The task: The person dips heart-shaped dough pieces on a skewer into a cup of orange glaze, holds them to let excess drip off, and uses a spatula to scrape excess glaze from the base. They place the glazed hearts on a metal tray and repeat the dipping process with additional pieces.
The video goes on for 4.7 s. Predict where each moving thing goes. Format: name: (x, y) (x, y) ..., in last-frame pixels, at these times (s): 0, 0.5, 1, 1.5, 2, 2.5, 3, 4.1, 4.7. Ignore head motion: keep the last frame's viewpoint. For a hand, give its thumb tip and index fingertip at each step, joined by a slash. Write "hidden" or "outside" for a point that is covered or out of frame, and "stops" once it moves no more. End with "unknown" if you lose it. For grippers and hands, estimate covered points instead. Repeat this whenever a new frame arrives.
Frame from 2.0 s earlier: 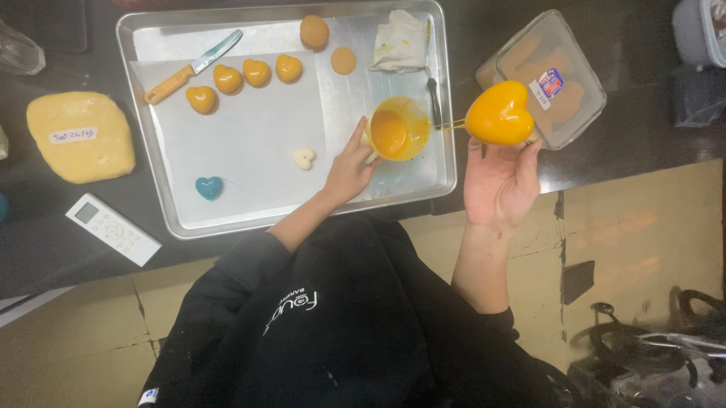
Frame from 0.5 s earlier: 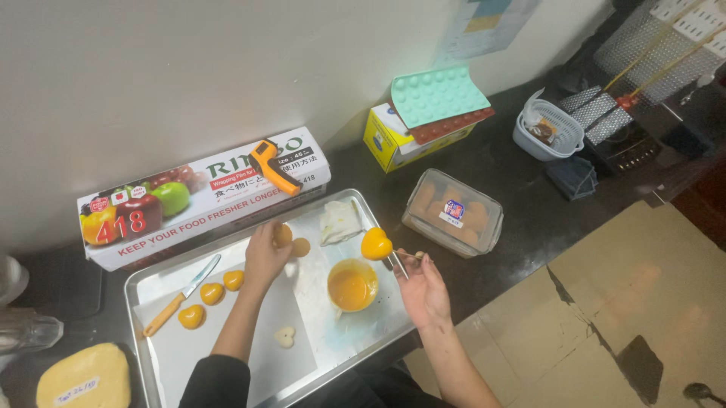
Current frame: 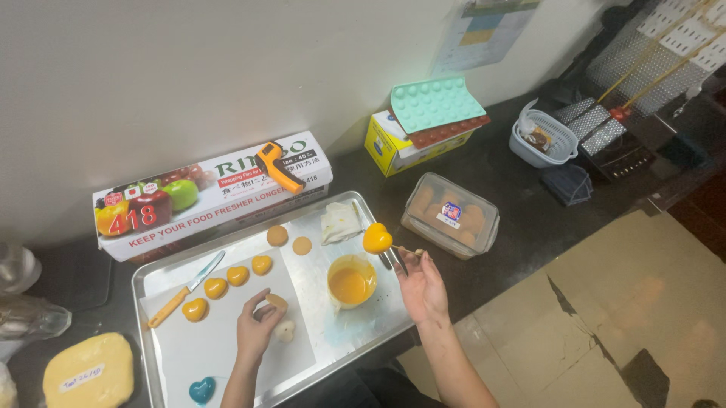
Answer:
orange glazed heart on a wooden skewer: (378, 238) (389, 249) (373, 241) (379, 239) (381, 242) (386, 238) (396, 228) (395, 223) (394, 222)
round brown cookie: (276, 303) (265, 312) (265, 293) stops
left hand: (283, 311)/(267, 292) (273, 318)/(256, 305) (270, 300)/(251, 283) (275, 297)/(265, 283) (311, 308)/(306, 294) (328, 318)/(324, 303) stops
right hand: (427, 254)/(421, 253) (428, 268)/(422, 267) (407, 256)/(401, 255) (409, 251)/(404, 250) (412, 253)/(406, 251) (414, 249)/(408, 245) (411, 243)/(401, 231) (405, 239)/(394, 228) (406, 238)/(396, 226)

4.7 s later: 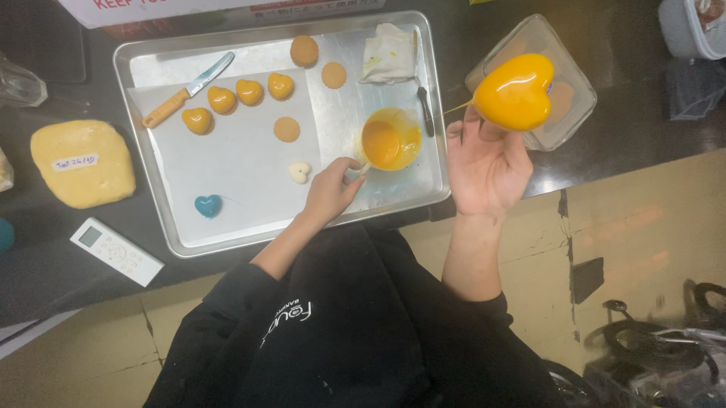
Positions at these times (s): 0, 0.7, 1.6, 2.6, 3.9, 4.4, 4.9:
orange glazed heart on a wooden skewer: (514, 93) (511, 94) (411, 130) (456, 146) (415, 147) (443, 157) (461, 146)
right hand: (520, 125)/(514, 101) (520, 125)/(512, 99) (453, 158)/(447, 157) (492, 175)/(486, 174) (458, 170)/(452, 168) (480, 183)/(475, 182) (504, 182)/(498, 179)

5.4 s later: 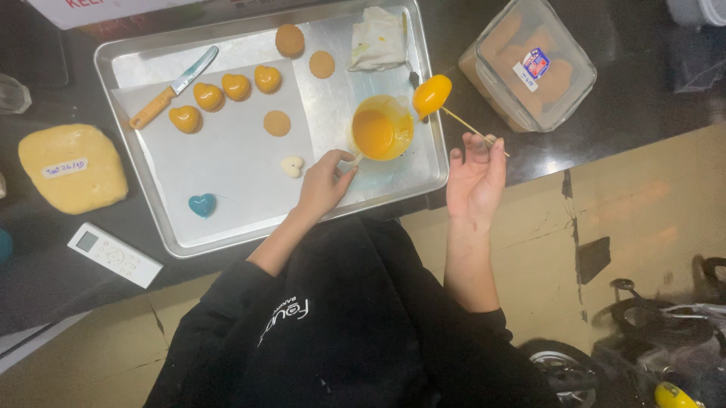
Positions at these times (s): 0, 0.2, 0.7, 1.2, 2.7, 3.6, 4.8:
orange glazed heart on a wooden skewer: (431, 95) (425, 90) (408, 92) (403, 90) (397, 107) (412, 141) (431, 73)
left hand: (356, 172)/(349, 159) (356, 172)/(349, 160) (356, 174)/(349, 160) (353, 176)/(345, 162) (314, 138)/(343, 116) (325, 155)/(369, 122) (351, 150)/(374, 138)
right hand: (502, 145)/(492, 142) (504, 140)/(493, 137) (482, 133)/(472, 133) (487, 140)/(477, 138) (498, 165)/(490, 154) (425, 157)/(409, 141) (462, 158)/(455, 146)

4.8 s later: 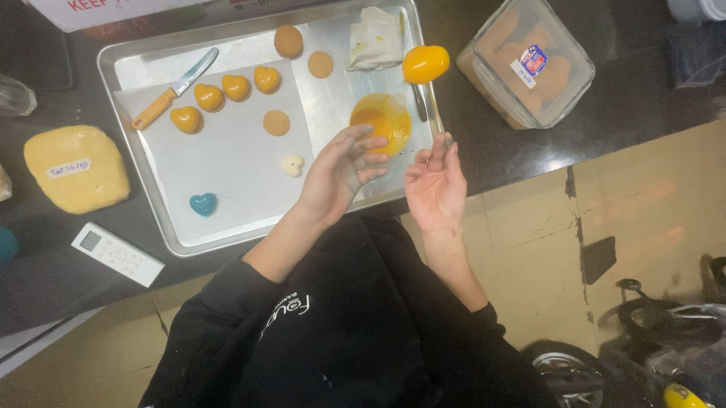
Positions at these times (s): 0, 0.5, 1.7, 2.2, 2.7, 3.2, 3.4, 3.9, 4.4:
orange glazed heart on a wooden skewer: (425, 65) (405, 74) (393, 91) (411, 147) (378, 177) (384, 177) (397, 164) (435, 114) (455, 103)
left hand: (346, 140)/(368, 129) (378, 153)/(386, 140) (393, 152)/(392, 144) (349, 129)/(365, 113) (384, 140)/(393, 161) (382, 129)/(387, 158) (378, 109)/(392, 146) (387, 105)/(418, 113) (399, 127)/(427, 105)
right hand: (458, 149)/(450, 138) (450, 152)/(442, 143) (393, 172)/(385, 168) (433, 143)/(425, 134) (441, 134)/(424, 122) (430, 126)/(424, 121) (430, 119)/(426, 115) (432, 115)/(435, 108) (436, 107)/(437, 100)

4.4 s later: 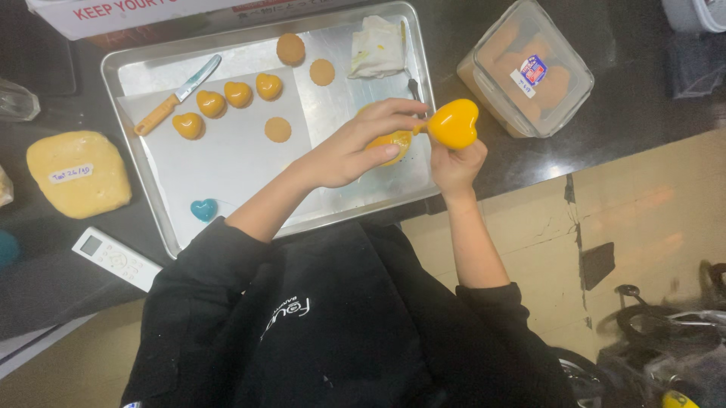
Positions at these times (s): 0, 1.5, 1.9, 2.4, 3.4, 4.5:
orange glazed heart on a wooden skewer: (453, 124) (471, 124) (462, 120) (480, 109) (481, 102) (483, 116)
left hand: (396, 152)/(423, 129) (394, 153)/(424, 110) (406, 162)/(430, 119) (402, 164)/(432, 123) (405, 172)/(436, 130) (371, 152)/(408, 123)

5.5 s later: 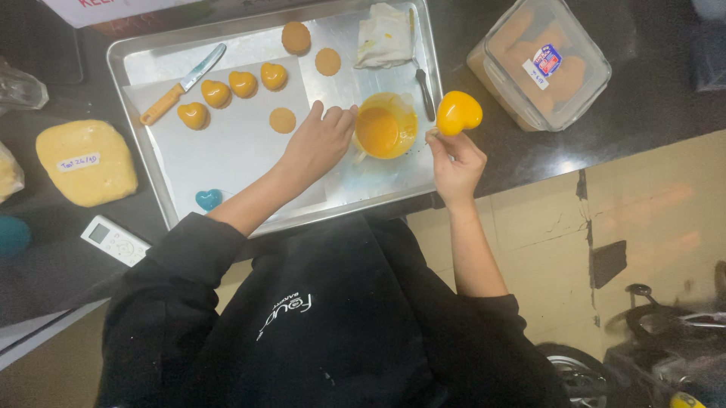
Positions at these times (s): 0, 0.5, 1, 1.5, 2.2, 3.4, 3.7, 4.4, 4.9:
orange glazed heart on a wooden skewer: (458, 113) (458, 100) (437, 65) (451, 56) (434, 81) (403, 124) (398, 130) (405, 140) (410, 150)
left hand: (336, 137)/(351, 109) (325, 81)/(331, 69) (353, 39)/(353, 39) (375, 81)/(390, 67) (345, 110)/(359, 81) (327, 137)/(362, 100) (327, 141)/(362, 102) (325, 142)/(374, 107) (327, 138)/(384, 110)
right hand: (432, 137)/(437, 132) (422, 145)/(425, 141) (416, 151)/(413, 142) (420, 136)/(420, 125) (414, 157)/(412, 148) (404, 149)/(401, 138) (405, 146)/(402, 135) (418, 147)/(417, 139) (428, 158)/(426, 152)

